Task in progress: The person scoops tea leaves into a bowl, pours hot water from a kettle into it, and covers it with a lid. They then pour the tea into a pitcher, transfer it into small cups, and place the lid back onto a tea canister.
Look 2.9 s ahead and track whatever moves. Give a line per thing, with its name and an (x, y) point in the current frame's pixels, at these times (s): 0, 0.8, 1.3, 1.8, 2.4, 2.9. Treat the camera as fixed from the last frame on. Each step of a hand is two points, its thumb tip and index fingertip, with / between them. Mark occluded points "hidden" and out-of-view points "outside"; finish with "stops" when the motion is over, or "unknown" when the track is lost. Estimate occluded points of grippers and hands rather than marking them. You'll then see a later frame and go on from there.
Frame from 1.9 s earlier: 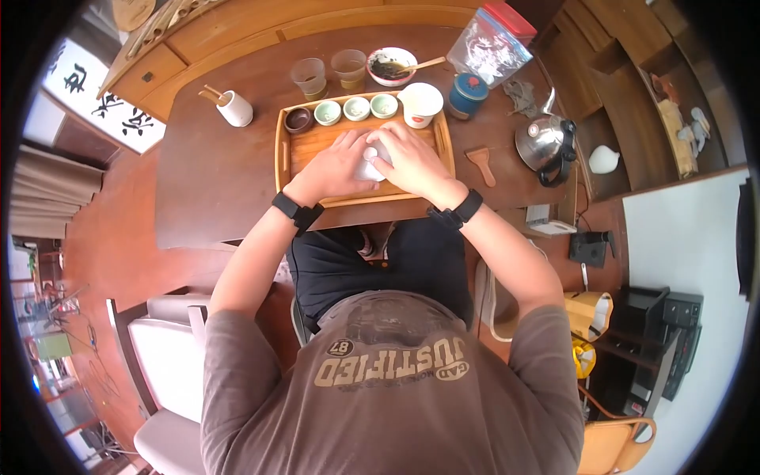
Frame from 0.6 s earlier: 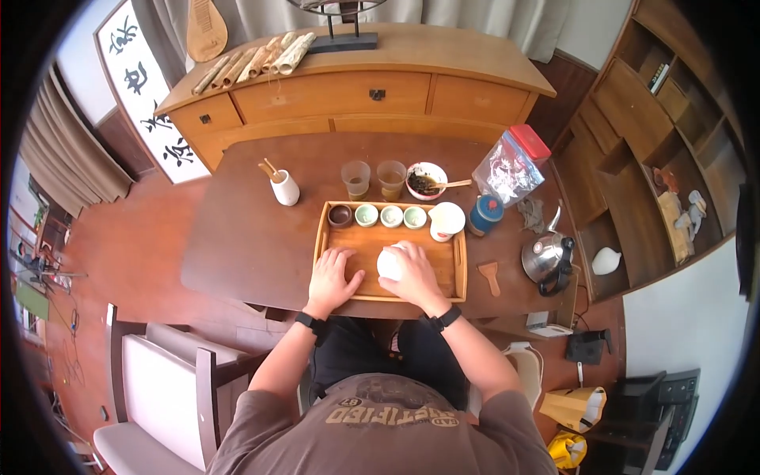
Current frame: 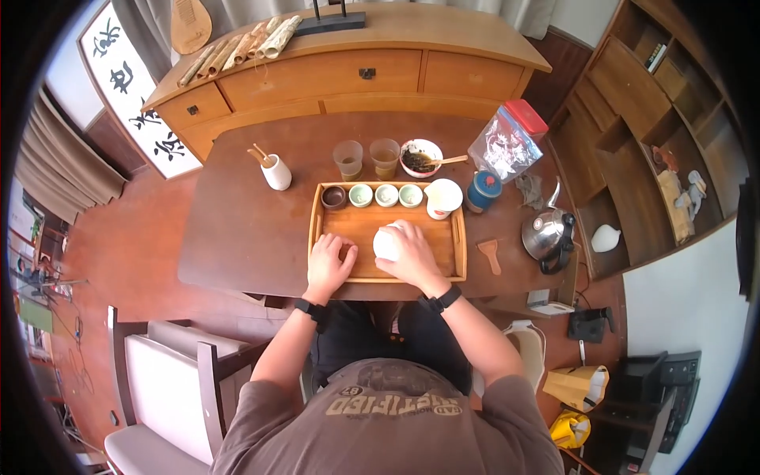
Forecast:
white gaiwan lid: (391, 241) (394, 240) (398, 241) (396, 242) (399, 234) (408, 234)
right hand: (381, 260)/(385, 229) (386, 251)/(393, 223) (391, 247)/(403, 235) (391, 250)/(398, 237) (396, 243)/(401, 230) (412, 234)/(411, 230)

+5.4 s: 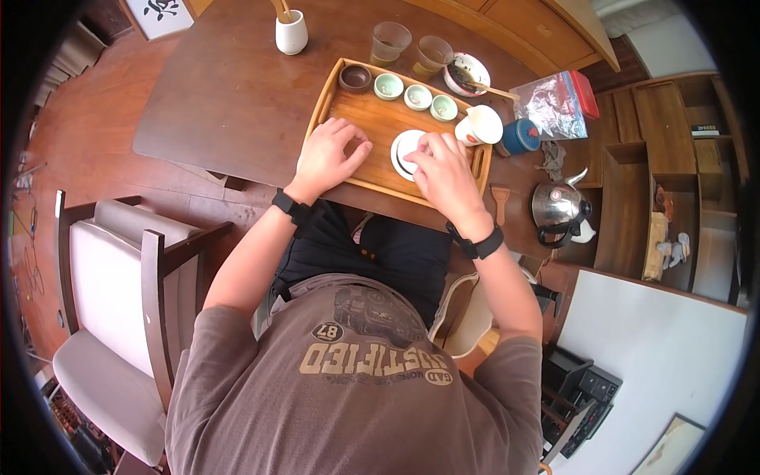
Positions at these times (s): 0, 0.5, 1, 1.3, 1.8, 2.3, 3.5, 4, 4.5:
white gaiwan tea bowl: (413, 156) (413, 156) (413, 156) (413, 156) (413, 156) (413, 156) (433, 147) (445, 146) (435, 154)
white gaiwan lid: (417, 153) (418, 154) (422, 156) (427, 158) (429, 160) (428, 158) (444, 146) (457, 144) (444, 152)
left hand: (367, 145)/(360, 142) (366, 144)/(360, 142) (370, 149)/(363, 145) (402, 156)/(405, 142) (425, 163)/(433, 152) (426, 164)/(434, 153) (435, 171)/(470, 150) (448, 171)/(484, 147) (438, 176)/(470, 154)
right hand: (419, 172)/(411, 162) (423, 163)/(420, 150) (446, 157)/(449, 146) (514, 176)/(515, 169) (509, 203)/(509, 199) (506, 199)/(506, 196) (500, 201)/(500, 199) stops

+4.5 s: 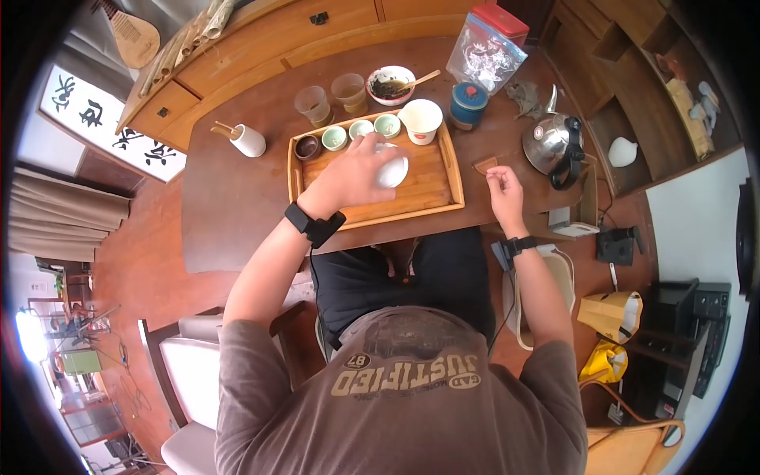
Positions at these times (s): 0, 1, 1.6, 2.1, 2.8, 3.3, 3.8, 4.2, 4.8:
left hand: (387, 189)/(403, 154) (395, 202)/(410, 169) (397, 198)/(411, 165) (399, 196)/(395, 153) (335, 184)/(335, 182) (341, 186)/(341, 195) stops
right hand: (489, 173)/(488, 172) (489, 173)/(488, 173) (489, 173)/(488, 172) (488, 174)/(487, 173) (418, 179)/(416, 165) (382, 177)/(389, 165) (384, 176)/(388, 165) (384, 177)/(385, 165) (380, 177)/(381, 166)

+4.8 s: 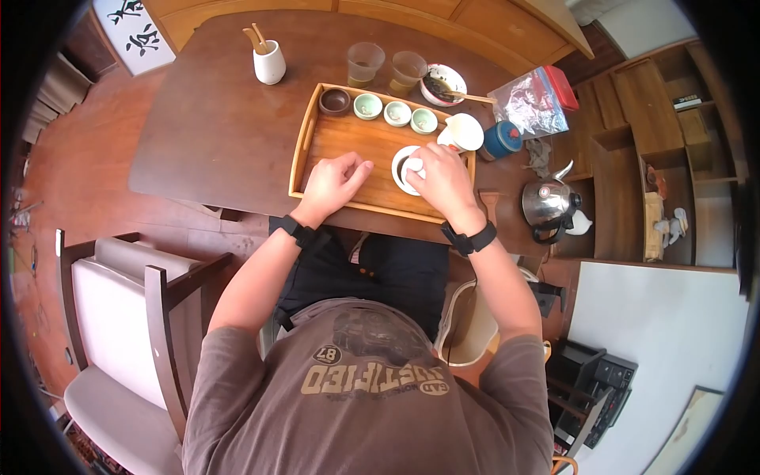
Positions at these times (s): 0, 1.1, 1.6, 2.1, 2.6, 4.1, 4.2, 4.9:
right hand: (411, 171)/(417, 161) (413, 178)/(429, 168) (425, 170)/(431, 166) (420, 162)/(429, 160) (419, 168)/(430, 160) (417, 172)/(428, 163) (416, 173)/(428, 163) (493, 200)/(498, 188)

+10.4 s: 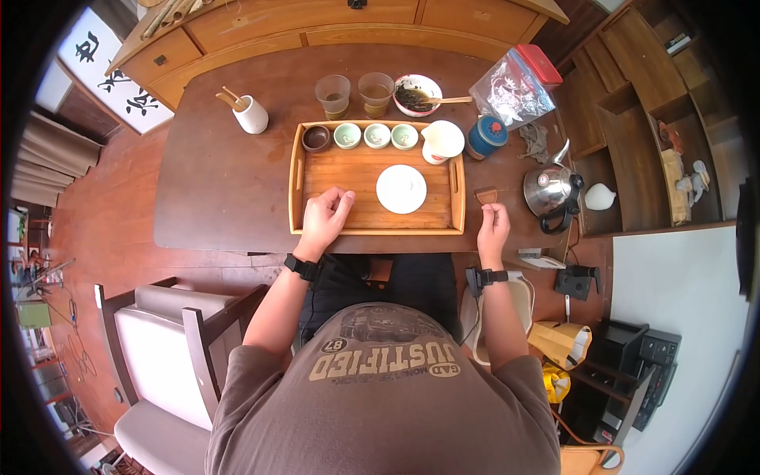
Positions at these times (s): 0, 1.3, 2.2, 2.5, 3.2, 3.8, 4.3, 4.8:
left hand: (349, 193)/(346, 204) (351, 193)/(346, 203) (351, 193)/(346, 203) (350, 192)/(346, 202) (358, 198)/(349, 202) (419, 217)/(418, 177) (419, 210)/(425, 168) (406, 216)/(425, 186)
right hand: (487, 204)/(486, 210) (485, 204)/(485, 210) (485, 205)/(484, 210) (485, 204)/(484, 210) (479, 201)/(478, 201) (445, 210)/(447, 196) (443, 211)/(445, 188) (442, 211)/(443, 191)

